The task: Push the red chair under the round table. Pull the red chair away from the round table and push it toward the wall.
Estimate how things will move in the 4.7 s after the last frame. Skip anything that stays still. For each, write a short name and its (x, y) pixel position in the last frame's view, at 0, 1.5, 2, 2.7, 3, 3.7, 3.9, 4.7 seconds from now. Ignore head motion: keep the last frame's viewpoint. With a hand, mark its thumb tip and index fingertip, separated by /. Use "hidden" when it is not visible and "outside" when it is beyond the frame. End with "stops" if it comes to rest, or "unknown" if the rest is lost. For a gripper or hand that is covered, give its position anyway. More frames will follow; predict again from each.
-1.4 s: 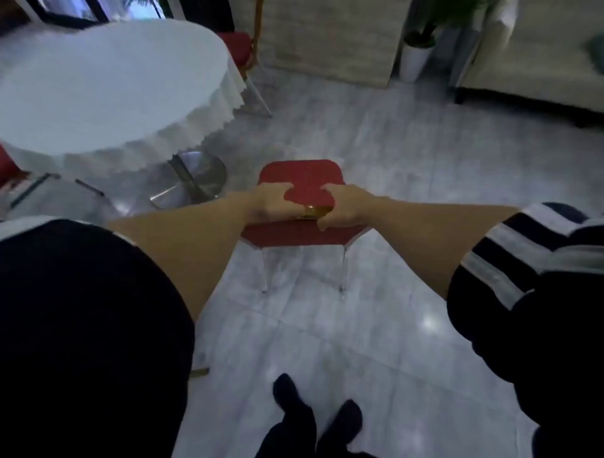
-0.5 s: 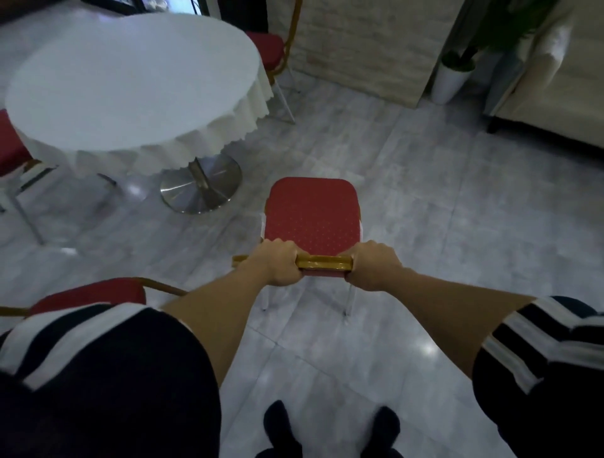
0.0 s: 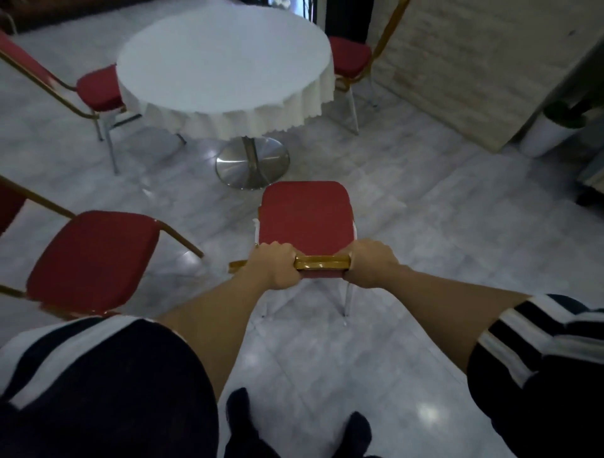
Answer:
red chair with gold frame and white legs: (306, 236) (273, 158) (271, 150) (272, 153) (296, 157) stops
left hand: (303, 271)/(303, 273) (288, 150)/(293, 145) (277, 129)/(279, 129) (280, 130)/(277, 135) (312, 98)/(288, 99) outside outside outside
right hand: (343, 268)/(338, 270) (310, 148)/(306, 149) (296, 125)/(296, 127) (300, 127)/(297, 125) (319, 114)/(313, 94) (429, 12)/outside outside outside

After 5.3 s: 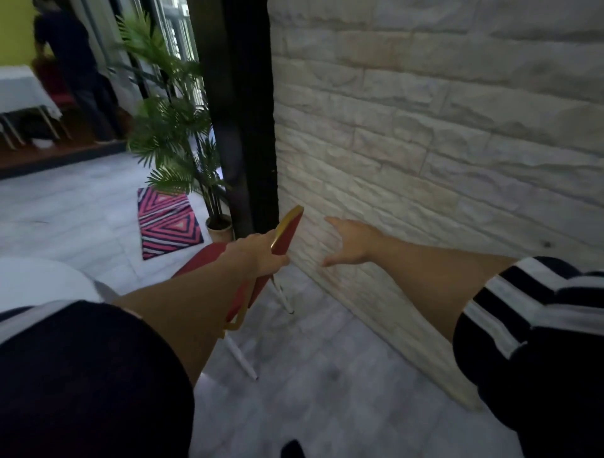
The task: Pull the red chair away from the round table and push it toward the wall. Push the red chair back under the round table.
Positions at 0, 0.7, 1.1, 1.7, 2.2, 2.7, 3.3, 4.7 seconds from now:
red chair with gold frame and white legs: (247, 288) (247, 288) (236, 273) (238, 280) (232, 312) (194, 312) (168, 305) (132, 213)
left hand: (293, 257)/(274, 232) (287, 228)/(268, 217) (283, 240)/(275, 240) (286, 242)/(283, 238) (291, 251)/(278, 247) (243, 260)/(229, 255) (200, 256)/(188, 253) (41, 159)/(10, 171)
right hand: (317, 264)/(325, 214) (299, 229)/(283, 203) (295, 231)/(281, 229) (291, 223)/(290, 230) (276, 232)/(277, 240) (231, 239)/(231, 248) (186, 239)/(191, 243) (46, 152)/(30, 154)

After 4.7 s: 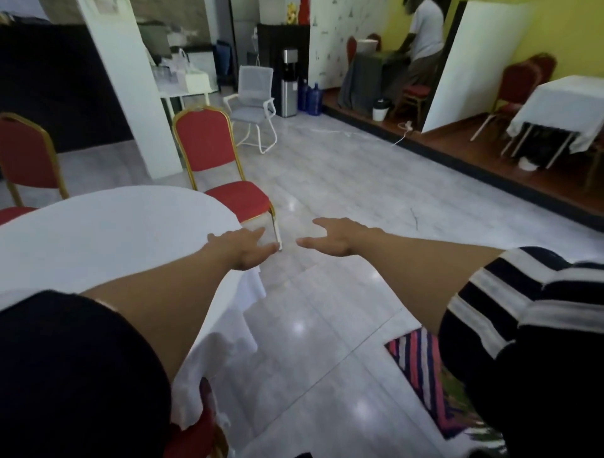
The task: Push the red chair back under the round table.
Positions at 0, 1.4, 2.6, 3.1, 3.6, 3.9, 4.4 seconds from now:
left hand: (279, 244)/(261, 226) (297, 109)/(282, 108) (274, 65)/(264, 68) (240, 65)/(229, 66) (201, 72)/(187, 75) (183, 82)/(172, 88) (194, 98)/(196, 109)
right hand: (296, 241)/(314, 219) (311, 114)/(310, 102) (277, 74)/(272, 66) (246, 69)/(239, 63) (207, 77)/(190, 71) (192, 88)/(171, 84) (194, 104)/(190, 109)

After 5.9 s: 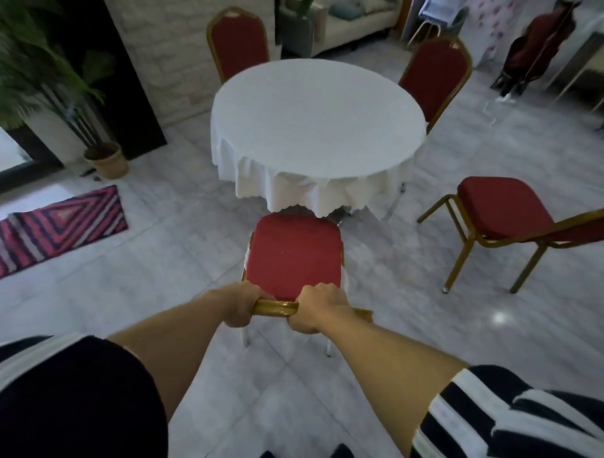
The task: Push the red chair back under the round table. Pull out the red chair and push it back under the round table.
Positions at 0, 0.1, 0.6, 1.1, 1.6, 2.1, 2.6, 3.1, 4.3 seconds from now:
red chair with gold frame and white legs: (294, 274) (294, 270) (294, 257) (291, 233) (289, 232) (302, 237) stops
left hand: (247, 307)/(279, 304) (234, 300)/(263, 300) (249, 271)/(253, 273) (256, 209)/(272, 214) (249, 204)/(274, 207) (260, 208)/(273, 194) (313, 177)/(319, 171) (450, 215)/(451, 197) outside
right hand: (294, 314)/(304, 308) (285, 314)/(290, 312) (285, 271)/(281, 273) (287, 210)/(282, 208) (282, 208)/(280, 207) (266, 203)/(282, 203) (302, 179)/(327, 179) (445, 215)/(470, 210) outside

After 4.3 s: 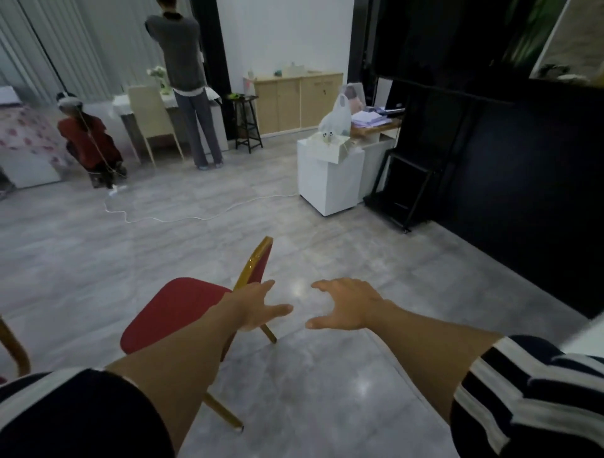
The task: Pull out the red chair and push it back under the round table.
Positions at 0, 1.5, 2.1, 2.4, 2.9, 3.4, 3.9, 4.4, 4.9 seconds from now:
red chair with gold frame and gold legs: (208, 307) (206, 330) (198, 355) (198, 372) (214, 379) (185, 397) (115, 454) outside outside
left hand: (294, 306)/(271, 279) (253, 280)/(247, 266) (264, 278)/(251, 270) (271, 273)/(254, 268) (283, 256)/(268, 257) (250, 267)/(237, 267) (172, 316)/(156, 314) (120, 353)/(105, 348) (118, 344)/(100, 354)
right hand: (304, 323)/(312, 282) (254, 267)/(244, 277) (258, 267)/(249, 281) (261, 266)/(256, 278) (269, 254)/(267, 267) (236, 265)/(237, 273) (160, 308)/(157, 323) (110, 344)/(106, 363) (105, 346)/(99, 361)

